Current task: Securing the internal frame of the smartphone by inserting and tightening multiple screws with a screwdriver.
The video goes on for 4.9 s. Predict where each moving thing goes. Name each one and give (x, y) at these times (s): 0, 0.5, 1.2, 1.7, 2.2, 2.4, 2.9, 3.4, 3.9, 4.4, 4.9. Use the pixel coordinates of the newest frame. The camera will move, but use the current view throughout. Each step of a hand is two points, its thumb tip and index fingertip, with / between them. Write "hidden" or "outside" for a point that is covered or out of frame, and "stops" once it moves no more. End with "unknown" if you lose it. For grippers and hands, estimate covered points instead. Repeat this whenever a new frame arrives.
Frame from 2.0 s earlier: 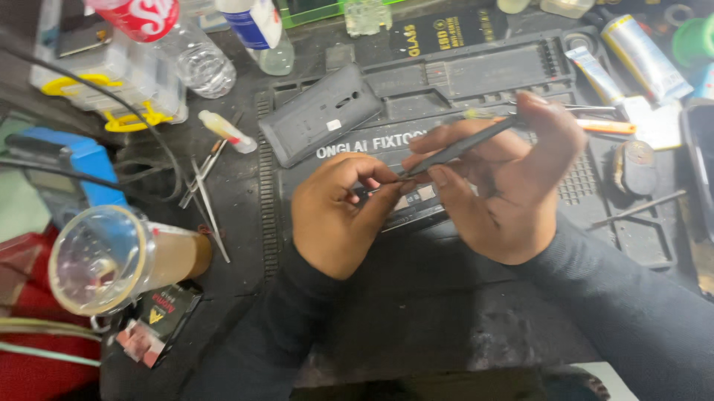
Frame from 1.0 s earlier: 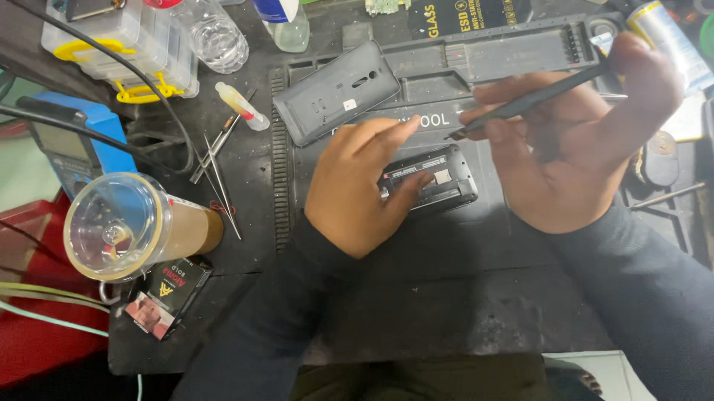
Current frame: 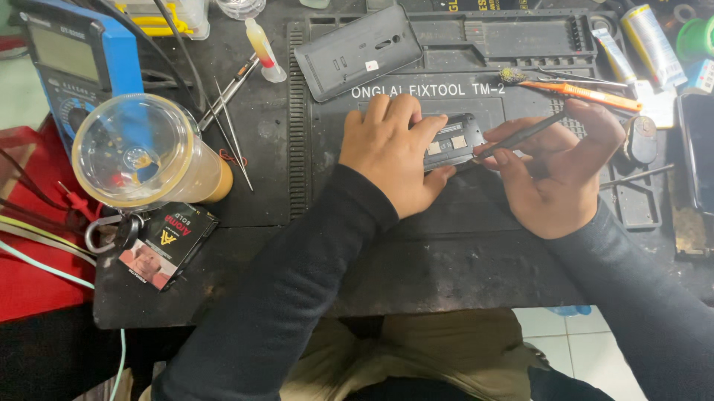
dark grey precision screwdriver: (521, 136) (510, 145) (484, 154) (470, 159) (468, 160) (468, 160) (491, 101) (517, 34) (610, 86) (602, 120) (612, 112)
black smartphone with exposed internal frame: (433, 145) (430, 146) (430, 152) (434, 150) (434, 150) (435, 151) (438, 151) (444, 145) (507, 101) (511, 105) (506, 94)
left hand: (452, 170)/(437, 125) (453, 171)/(435, 129) (451, 174)/(436, 132) (448, 174)/(435, 129) (448, 173)/(435, 130) (448, 175)/(436, 131) (457, 182)/(435, 118) (453, 182)/(431, 116) (494, 133)/(469, 109) (485, 112)/(484, 99) (509, 139)/(459, 50)
right hand: (497, 152)/(558, 116) (489, 156)/(543, 129) (545, 169)/(480, 139) (506, 147)/(514, 137) (466, 128)/(525, 155) (485, 135)/(510, 141) (476, 159)/(535, 165) (542, 52)/(516, 65) (514, 125)/(562, 125) (500, 140)/(557, 147) (507, 118)/(569, 136)

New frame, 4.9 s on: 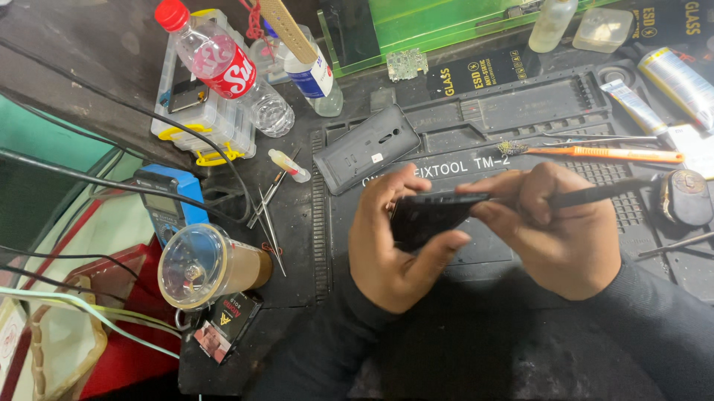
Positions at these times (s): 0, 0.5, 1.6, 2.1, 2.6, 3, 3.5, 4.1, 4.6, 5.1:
dark grey precision screwdriver: (580, 197) (523, 124) (522, 137) (518, 137) (525, 156) (506, 191) (495, 194) (492, 182) (454, 220) (450, 220)
black smartphone with exposed internal frame: (430, 216) (438, 231) (432, 236) (432, 236) (432, 236) (432, 236) (432, 236) (432, 236) (421, 233) (426, 233)
left hand: (459, 242)/(405, 170) (453, 262)/(458, 188) (373, 193)/(352, 162) (348, 166)/(349, 165) (434, 201)/(433, 204) (451, 213)/(432, 214) (444, 211)/(435, 211) (416, 235)/(400, 202) (424, 258)/(407, 217) (430, 258)/(406, 223)
right hand: (480, 208)/(540, 223) (534, 129)/(539, 179) (513, 136)/(521, 128) (510, 140)/(515, 128) (494, 180)/(612, 88) (482, 204)/(544, 168) (478, 203)/(533, 178) (477, 197)/(522, 150) (456, 238)/(453, 195) (453, 238)/(450, 199)

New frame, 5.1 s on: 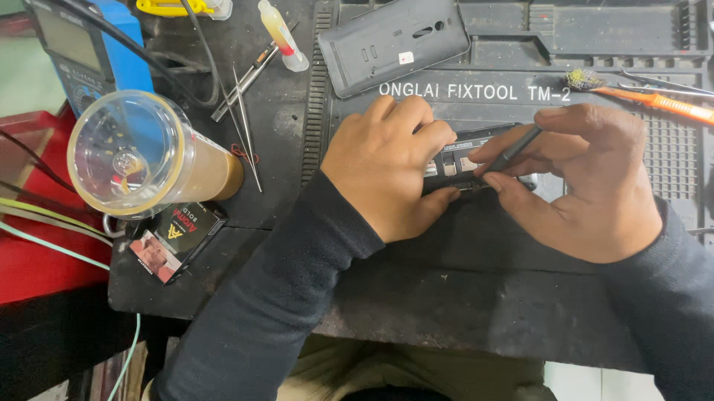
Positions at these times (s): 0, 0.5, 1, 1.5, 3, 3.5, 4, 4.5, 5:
dark grey precision screwdriver: (511, 151) (503, 170) hidden hidden (555, 103) (612, 16) (616, 78) (612, 84) (608, 80)
left hand: (455, 197)/(440, 147) (446, 204)/(443, 140) (431, 162)/(429, 116) (352, 100)/(349, 87) (366, 54)/(371, 63) (469, 105)/(451, 103) (484, 121)/(471, 119) (486, 120)/(476, 117) (481, 115)/(475, 106)
right hand: (499, 176)/(533, 121) (510, 179)/(518, 127) (498, 192)/(575, 182) (491, 178)/(552, 181) (537, 116)/(546, 100) (588, 27)/outside (546, 95)/outside (543, 101)/outside (546, 101)/outside

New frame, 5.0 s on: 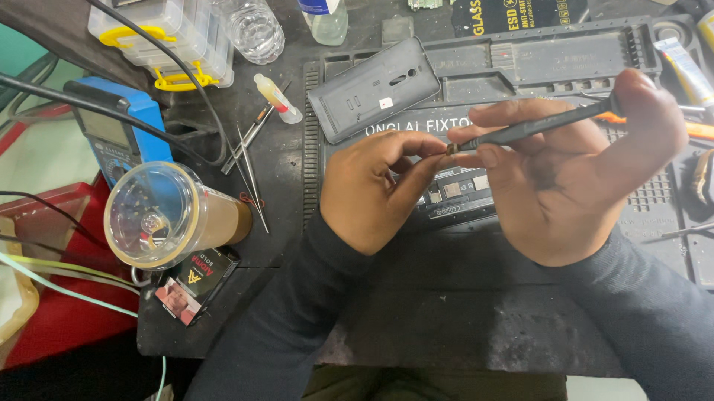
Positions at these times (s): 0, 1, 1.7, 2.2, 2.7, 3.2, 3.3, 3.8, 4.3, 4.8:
dark grey precision screwdriver: (531, 127) (560, 107) (561, 115) (558, 117) (480, 123) (462, 129) (461, 130) (456, 135) (481, 117) (511, 109)
left hand: (443, 156)/(440, 148) (450, 159)/(451, 146) (448, 160)/(447, 157) (447, 160)/(447, 157) (434, 223)/(416, 162) (430, 234)/(419, 168) (429, 234)/(418, 168) (429, 236)/(418, 169) (423, 176)/(419, 157) (433, 175)/(436, 165)
right hand: (494, 142)/(607, 97) (500, 112)/(589, 54) (501, 116)/(677, 48) (553, 84)/(514, 126) (459, 151)/(505, 83) (452, 153)/(479, 94) (450, 155)/(478, 98) (450, 156)/(468, 111) (467, 139)/(509, 77) (481, 133)/(500, 103)

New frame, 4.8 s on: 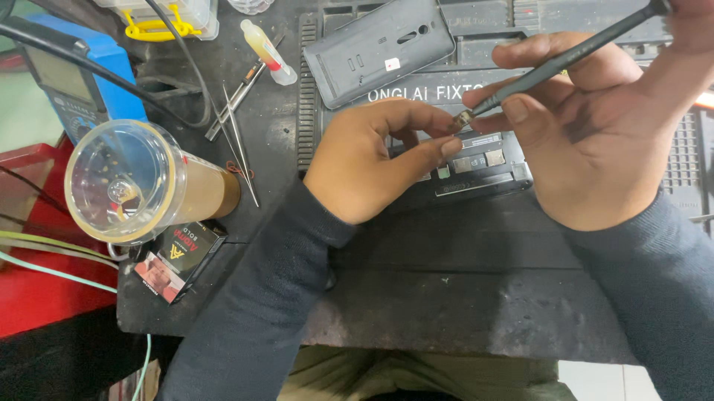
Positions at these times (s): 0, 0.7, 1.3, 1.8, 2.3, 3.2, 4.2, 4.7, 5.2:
dark grey precision screwdriver: (552, 67) (603, 67) (587, 87) (579, 97) (581, 93) (491, 84) (486, 88) (487, 108) (469, 125)
left hand: (452, 144)/(454, 133) (464, 129)/(445, 129) (460, 129)/(444, 128) (464, 127)/(450, 121) (475, 139)/(455, 102) (438, 211)/(430, 143) (437, 213)/(431, 143) (439, 213)/(427, 146) (443, 212)/(430, 143)
right hand: (513, 96)/(540, 59) (563, 89)/(700, 21) (518, 110)/(541, 88) (496, 141)/(488, 108) (518, 99)/(551, 91) (466, 119)/(514, 45) (466, 122)/(507, 48) (442, 119)/(506, 106) (487, 105)/(520, 104)

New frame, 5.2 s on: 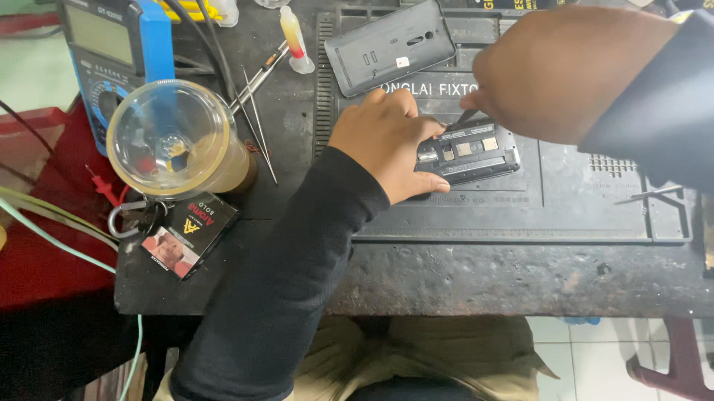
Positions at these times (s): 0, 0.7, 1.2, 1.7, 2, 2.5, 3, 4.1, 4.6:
dark grey precision screwdriver: (466, 116) (457, 116) (465, 120) (578, 24) (578, 61) (542, 65) (582, 47) (595, 65) (596, 71)
left hand: (446, 189)/(435, 129) (421, 130)/(399, 87) (381, 102)/(364, 87) (379, 106)/(370, 75) (366, 76)/(364, 71) (360, 66)/(368, 62) (475, 100)/(468, 98) (490, 117)/(476, 119) (497, 114)/(475, 117)
right hand: (483, 99)/(508, 100) (465, 107)/(530, 101) (464, 105)/(547, 112) (562, 28)/(583, 23) (553, 64)/(572, 51) (542, 70)/(545, 58) (562, 57)/outside (547, 91)/(677, 17) (549, 95)/(679, 33)

